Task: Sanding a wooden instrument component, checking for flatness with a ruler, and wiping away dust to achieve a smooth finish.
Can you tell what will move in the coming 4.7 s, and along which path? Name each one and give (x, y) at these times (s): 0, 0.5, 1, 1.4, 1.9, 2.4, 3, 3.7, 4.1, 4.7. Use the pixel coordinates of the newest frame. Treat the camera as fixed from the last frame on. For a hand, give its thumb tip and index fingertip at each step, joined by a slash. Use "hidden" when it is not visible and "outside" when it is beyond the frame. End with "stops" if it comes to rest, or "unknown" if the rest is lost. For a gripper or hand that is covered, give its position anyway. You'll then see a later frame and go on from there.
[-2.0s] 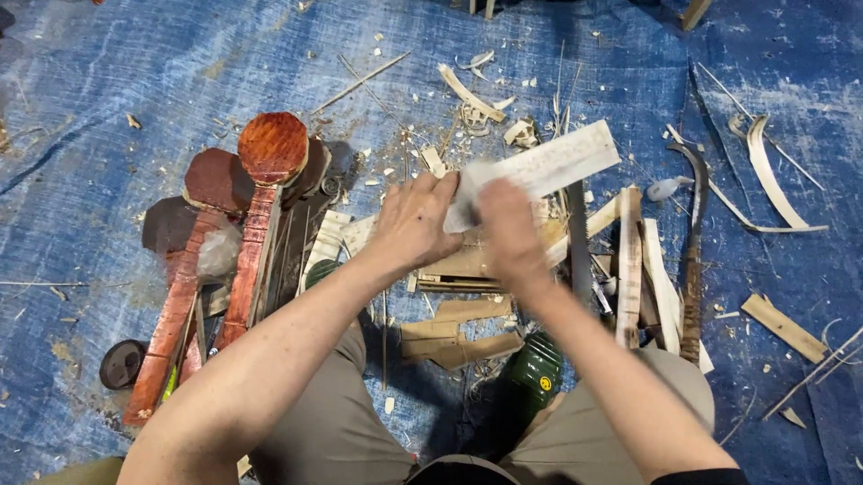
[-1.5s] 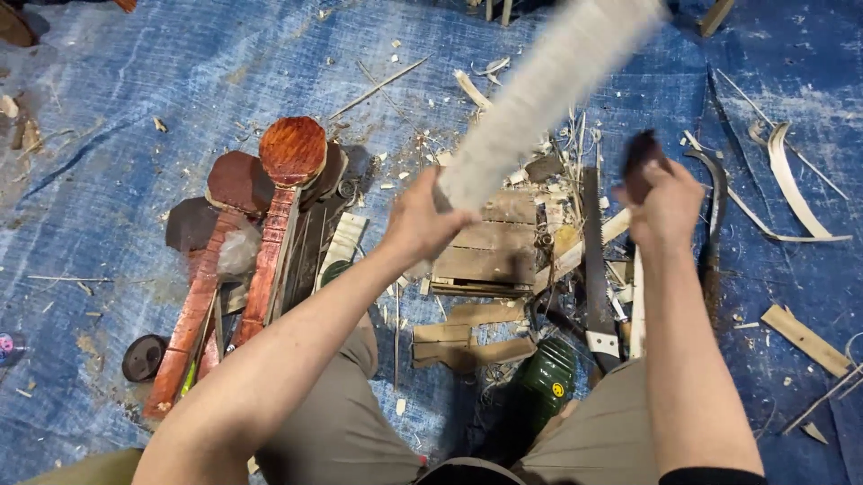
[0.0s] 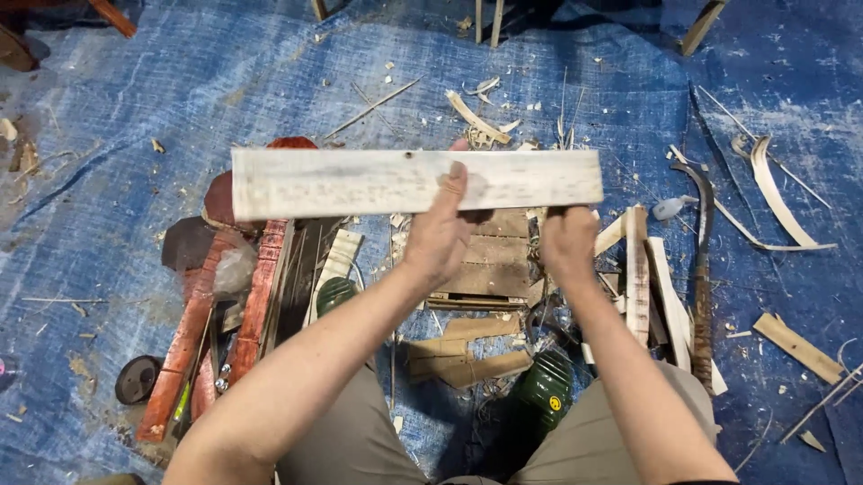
pale wooden fretboard: (415, 182) (414, 187) (416, 185) (417, 188) (407, 182) (401, 178) (467, 168) (472, 175) (472, 180) (477, 181)
maroon sandpaper disc with grey back: (564, 210) (497, 195) (499, 198) (521, 181) (515, 178) (553, 181) (548, 171) (582, 169) (561, 165) (541, 178)
left hand: (452, 143)/(463, 128) (484, 159)/(476, 130) (484, 154)/(471, 146) (485, 160)/(476, 139) (476, 149)/(464, 141) (463, 144)/(455, 151) (419, 141)/(430, 144) (434, 157)/(460, 160) stops
right hand: (550, 212)/(542, 207) (513, 222)/(500, 187) (501, 224)/(485, 195) (517, 221)/(497, 181) (514, 220)/(496, 175) (554, 215)/(548, 167) (545, 186)/(536, 165) (575, 194)/(558, 176) (563, 192)/(540, 179) (546, 199)/(517, 196)

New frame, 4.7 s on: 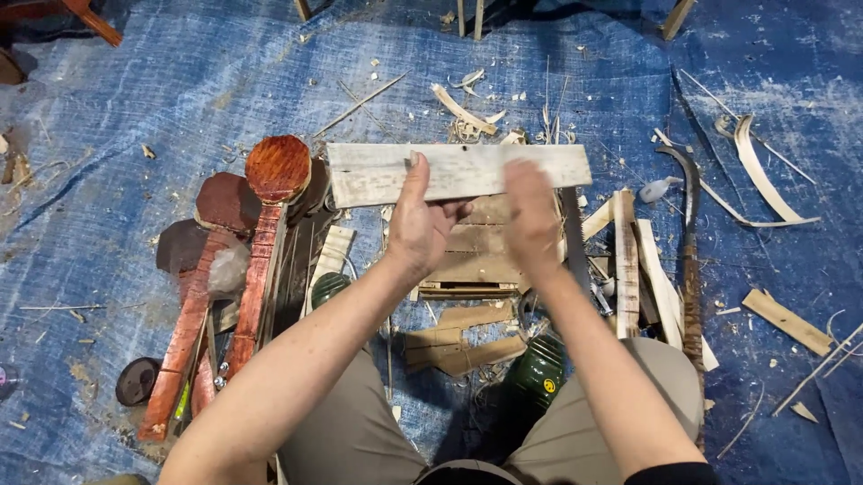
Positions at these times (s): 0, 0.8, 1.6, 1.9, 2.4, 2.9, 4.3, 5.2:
pale wooden fretboard: (458, 171) (454, 168) (463, 175) (461, 167) (460, 172) (458, 175) (457, 174) (448, 235)
maroon sandpaper disc with grey back: (520, 164) (561, 166) (501, 173) (528, 153) (459, 181) (477, 179) (447, 195) (506, 238)
left hand: (415, 151)/(440, 154) (420, 154)/(446, 155) (429, 161)/(446, 161) (412, 154)/(446, 157) (412, 156)/(458, 162) (416, 157)/(455, 160) (415, 153)/(448, 166) (442, 174)/(439, 191)
right hand: (527, 185)/(498, 185) (558, 188)/(551, 160) (507, 190)/(482, 190) (527, 176)/(506, 172) (475, 211)/(444, 189) (471, 212)/(468, 178) (462, 221)/(436, 192) (511, 234)/(497, 224)

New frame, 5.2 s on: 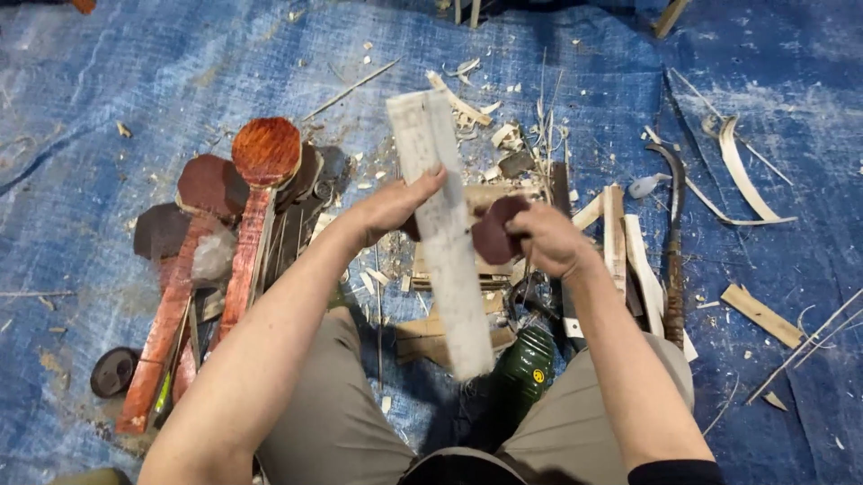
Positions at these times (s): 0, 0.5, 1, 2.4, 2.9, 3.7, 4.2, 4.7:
pale wooden fretboard: (442, 226) (427, 247) (460, 226) (433, 246) (429, 242) (455, 218) (454, 196) (452, 200)
maroon sandpaper disc with grey back: (500, 230) (452, 280) (482, 249) (457, 234) (417, 232) (521, 239) (498, 193) (516, 209)
left hand: (438, 164)/(433, 181) (443, 182)/(431, 206) (452, 195)/(452, 194) (400, 241)/(400, 238) (399, 234)/(401, 227) (435, 209)/(437, 190) (439, 193)/(433, 175) (412, 181)/(404, 186)
right hand: (506, 226)/(492, 216) (457, 287)/(453, 283) (483, 250)/(482, 242) (457, 248)/(450, 229) (439, 257)/(411, 231) (519, 243)/(527, 238) (495, 217)/(493, 183) (520, 233)/(523, 197)

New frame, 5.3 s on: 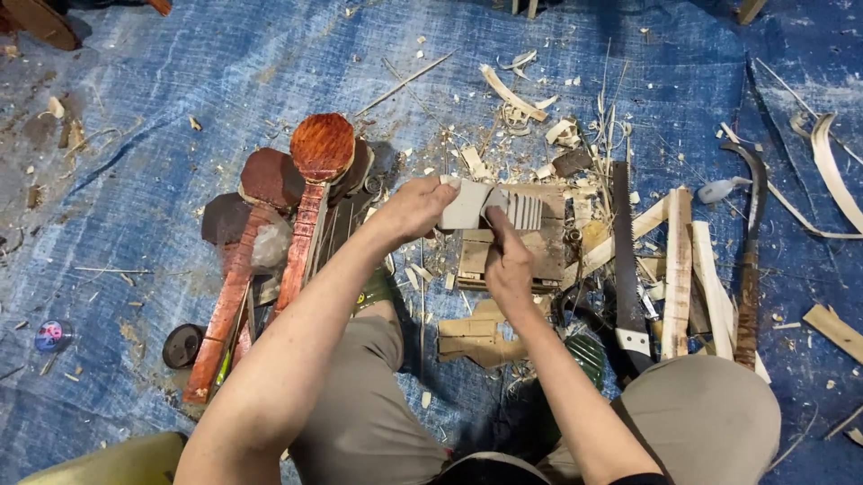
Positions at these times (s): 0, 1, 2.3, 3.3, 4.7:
pale wooden fretboard: (491, 206) (496, 207) (525, 147) (667, 145) (582, 151)
maroon sandpaper disc with grey back: (494, 212) (470, 233) (502, 239) (626, 217) (537, 182)
left hand: (451, 187)/(448, 198) (462, 193)/(452, 203) (457, 152)/(461, 169) (521, 196)/(511, 173) (508, 198)/(510, 203)
right hand: (493, 237)/(485, 207) (480, 257)/(468, 222) (507, 225)/(502, 234) (610, 208)/(626, 214) (551, 210)/(515, 193)

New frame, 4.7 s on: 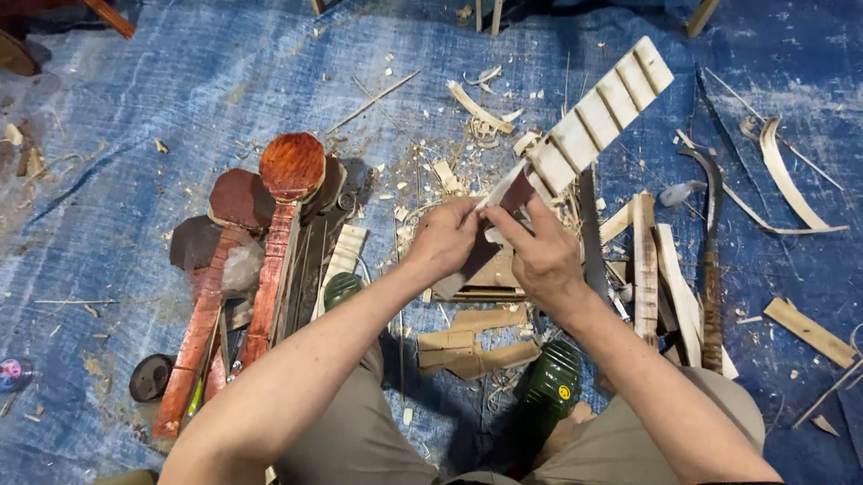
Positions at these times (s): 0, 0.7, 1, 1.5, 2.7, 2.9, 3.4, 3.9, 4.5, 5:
pale wooden fretboard: (550, 168) (539, 175) (518, 157) (503, 160) (504, 170) (508, 172) (506, 168) (516, 173) (524, 178) (552, 204)
maroon sandpaper disc with grey back: (508, 199) (510, 204) (509, 206) (499, 219) (467, 244) (505, 213) (551, 197) (584, 186) (583, 203) (579, 188)
left hand: (482, 214)/(485, 219) (475, 215)/(483, 221) (458, 202)/(472, 209) (450, 201)/(465, 207) (452, 207)/(463, 208) (455, 209)/(466, 210) (450, 203)/(459, 206) (456, 206)/(463, 208) (464, 211)/(468, 211) (487, 230)/(489, 231)
right hand: (523, 226)/(489, 210) (533, 228)/(494, 210) (527, 231)/(491, 218) (492, 239)/(477, 239) (468, 254)/(463, 253) (493, 228)/(486, 230) (570, 224)/(541, 205) (603, 197)/(622, 144) (580, 192)/(599, 175) (580, 184)/(598, 186)

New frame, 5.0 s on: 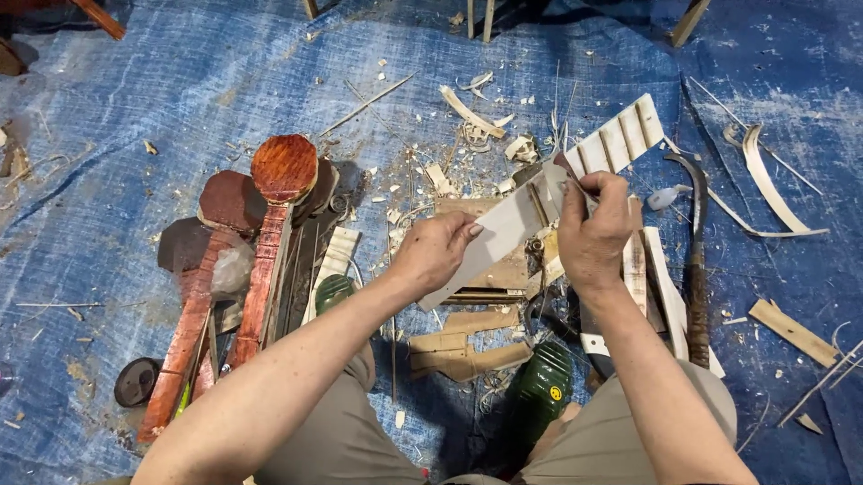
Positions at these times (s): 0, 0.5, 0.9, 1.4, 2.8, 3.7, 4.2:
pale wooden fretboard: (539, 202) (539, 201) (537, 193) (535, 197) (535, 200) (537, 208) (516, 189)
maroon sandpaper disc with grey back: (566, 186) (558, 187) (557, 185) (564, 185) (607, 176) (597, 175) (576, 192)
left hand: (475, 228)/(478, 229) (476, 228)/(479, 228) (472, 223)/(476, 224) (471, 226)/(474, 231) (466, 223)/(468, 227) (466, 227)/(468, 233) (452, 216)/(454, 221)
right hand: (567, 182)/(584, 183) (557, 186)/(576, 187) (552, 191)/(575, 186) (559, 189)/(585, 187) (601, 176)/(623, 177) (594, 179)/(616, 178) (584, 198)/(596, 191)

